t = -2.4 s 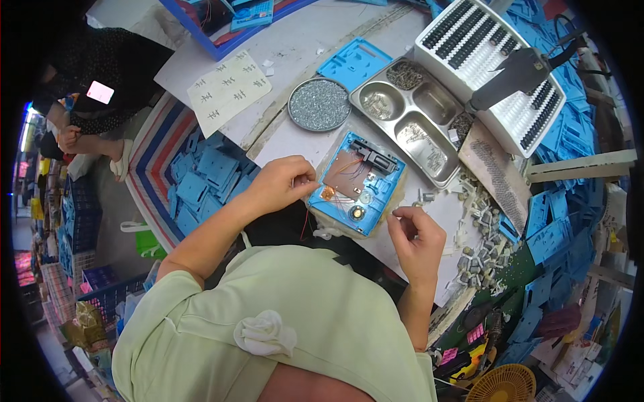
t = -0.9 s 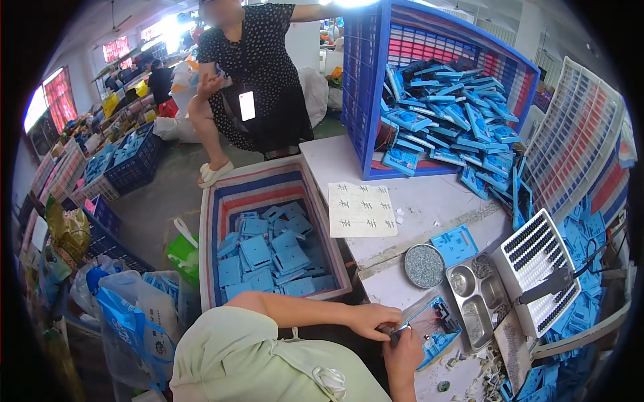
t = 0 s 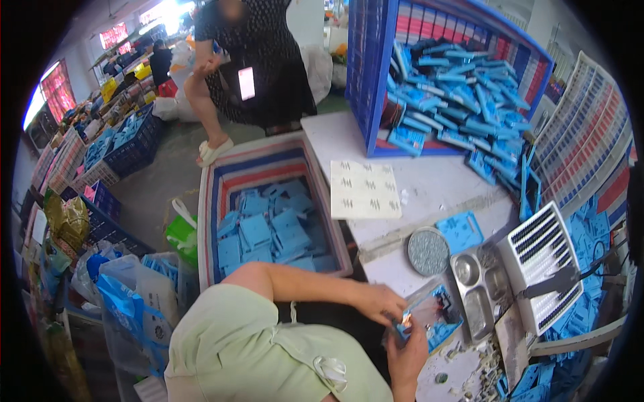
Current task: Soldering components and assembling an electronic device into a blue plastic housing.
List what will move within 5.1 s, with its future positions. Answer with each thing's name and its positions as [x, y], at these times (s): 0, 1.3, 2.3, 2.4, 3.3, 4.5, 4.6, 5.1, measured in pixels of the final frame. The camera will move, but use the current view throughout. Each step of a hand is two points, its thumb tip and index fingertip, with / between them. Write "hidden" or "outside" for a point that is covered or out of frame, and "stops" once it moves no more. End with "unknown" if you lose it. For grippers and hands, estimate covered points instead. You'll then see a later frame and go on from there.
left hand: [388, 327]/[400, 324] [406, 317]/[433, 263] [414, 379]/[418, 381] [414, 379]/[417, 379] [385, 353]/[424, 336] [358, 312]/[391, 264] [366, 305]/[392, 259] [378, 305]/[400, 258]
right hand: [390, 338]/[412, 319] [413, 339]/[421, 332] [389, 343]/[393, 340] [390, 345]/[393, 341] [381, 348]/[382, 345] [376, 338]/[376, 340] stops

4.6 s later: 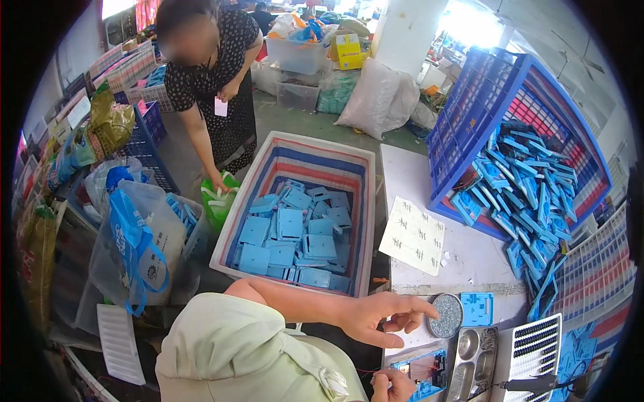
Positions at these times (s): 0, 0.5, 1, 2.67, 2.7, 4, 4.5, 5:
left hand: [397, 346]/[436, 314] [403, 349]/[439, 315] [402, 360]/[445, 323] [411, 336]/[433, 316] [413, 333]/[435, 311] [374, 373]/[400, 380] [376, 368]/[394, 372] [361, 370]/[362, 368]
right hand: [378, 374]/[376, 375] [378, 374]/[377, 375] [382, 379]/[381, 379] [393, 373]/[398, 368] [394, 374]/[398, 368] [401, 392]/[412, 387] [394, 392]/[404, 388] [393, 390]/[404, 387]

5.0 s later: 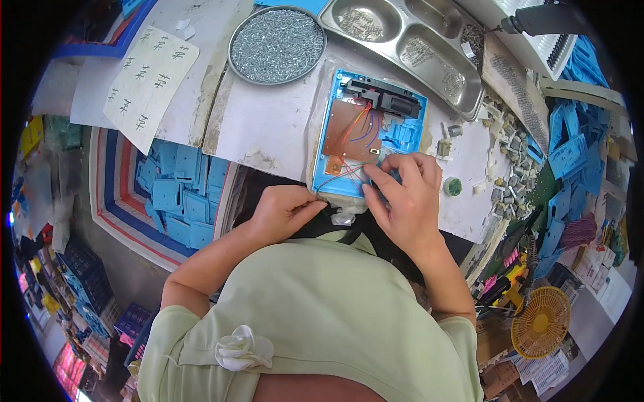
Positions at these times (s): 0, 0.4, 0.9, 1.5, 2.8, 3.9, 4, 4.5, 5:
white plastic lever piece: hidden hidden [496, 168] [495, 184] [440, 198] [435, 180] [419, 169] [396, 158] [401, 159]
left hand: [320, 206]/[317, 202] [310, 204]/[307, 195] [305, 194]/[313, 184] [299, 166]/[305, 148] [399, 182]/[409, 174] [382, 147]/[388, 139] [364, 138]/[373, 132] [368, 150]/[372, 143] [354, 149]/[363, 127]
right hand: [370, 188]/[374, 172] [321, 196]/[329, 186] [495, 177]/[502, 171] [483, 189]/[492, 195] [431, 212]/[453, 194] [430, 194]/[442, 176] [423, 185]/[432, 168] [401, 174]/[407, 157] [464, 191]/[473, 175]

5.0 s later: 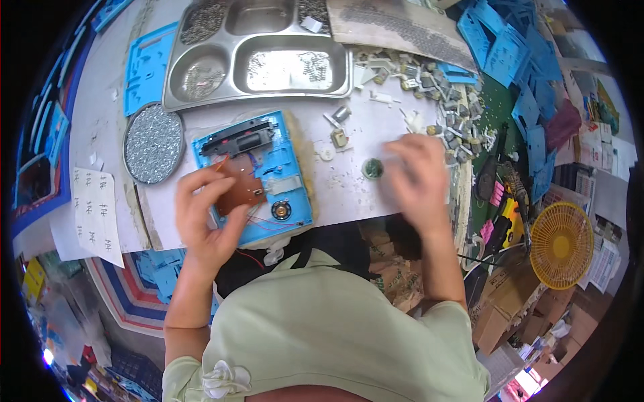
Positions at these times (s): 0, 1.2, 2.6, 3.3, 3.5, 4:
small silver motor: hidden [328, 172] [418, 161] [383, 169] [326, 204] [315, 207]
left hand: [242, 199]/[230, 181] [319, 159]/[313, 195] [407, 18]/[396, 12] [296, 227]/[302, 219] [300, 224]/[299, 205] [300, 221]/[295, 206]
right hand: [388, 167]/[387, 148] [338, 186]/[338, 153] [412, 179]/[419, 151] [378, 178]/[368, 152] [327, 226]/[315, 184] [314, 218]/[314, 179]

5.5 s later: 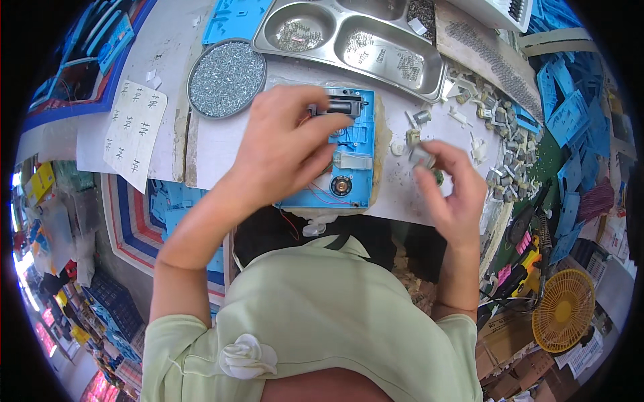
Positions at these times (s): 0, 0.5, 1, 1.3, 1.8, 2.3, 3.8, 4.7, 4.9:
small silver motor: [423, 158] [362, 135] [360, 132] hidden hidden hidden [365, 132] stops
black soldering iron: hidden hidden hidden hidden hidden hidden [533, 286] [421, 143] [431, 180]
left hand: [327, 151]/[341, 131] [313, 155]/[323, 141] [310, 167]/[315, 151] [312, 169]/[320, 151] [303, 167]/[301, 139] [279, 129]/[277, 112] [337, 142]/[339, 132] [343, 142]/[342, 136] [345, 144]/[346, 138]
right hand: [408, 174]/[417, 152] [368, 145]/[369, 129] [374, 141]/[372, 125] [320, 133]/[311, 125] [332, 131]/[327, 123] [350, 141]/[342, 130] [532, 302]/[534, 292] [392, 150]/[414, 123] [411, 181]/[431, 165]

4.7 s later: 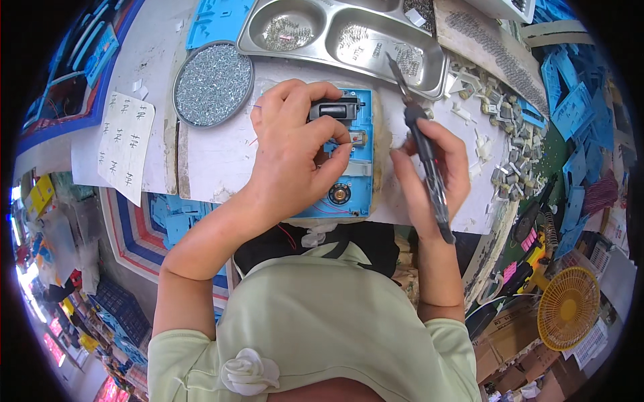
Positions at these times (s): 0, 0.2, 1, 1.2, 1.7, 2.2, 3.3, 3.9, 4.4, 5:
black soldering iron: [423, 146] [434, 185] [427, 150] [393, 128] [446, 171] [424, 202] [420, 199] [432, 199] stops
left hand: [338, 148]/[336, 142] [340, 149]/[341, 143] [338, 142]/[341, 132] [338, 142]/[338, 131] [345, 137]/[348, 130] [345, 140]/[346, 134] [341, 141]/[347, 134] stops
right hand: [392, 154]/[414, 125] [413, 186]/[433, 170] [394, 168]/[421, 137] [364, 139]/[383, 100] [423, 173]/[445, 156] [411, 204]/[426, 189] [406, 201]/[421, 185] [421, 202]/[438, 186] [427, 205]/[444, 191] [425, 204]/[443, 189]

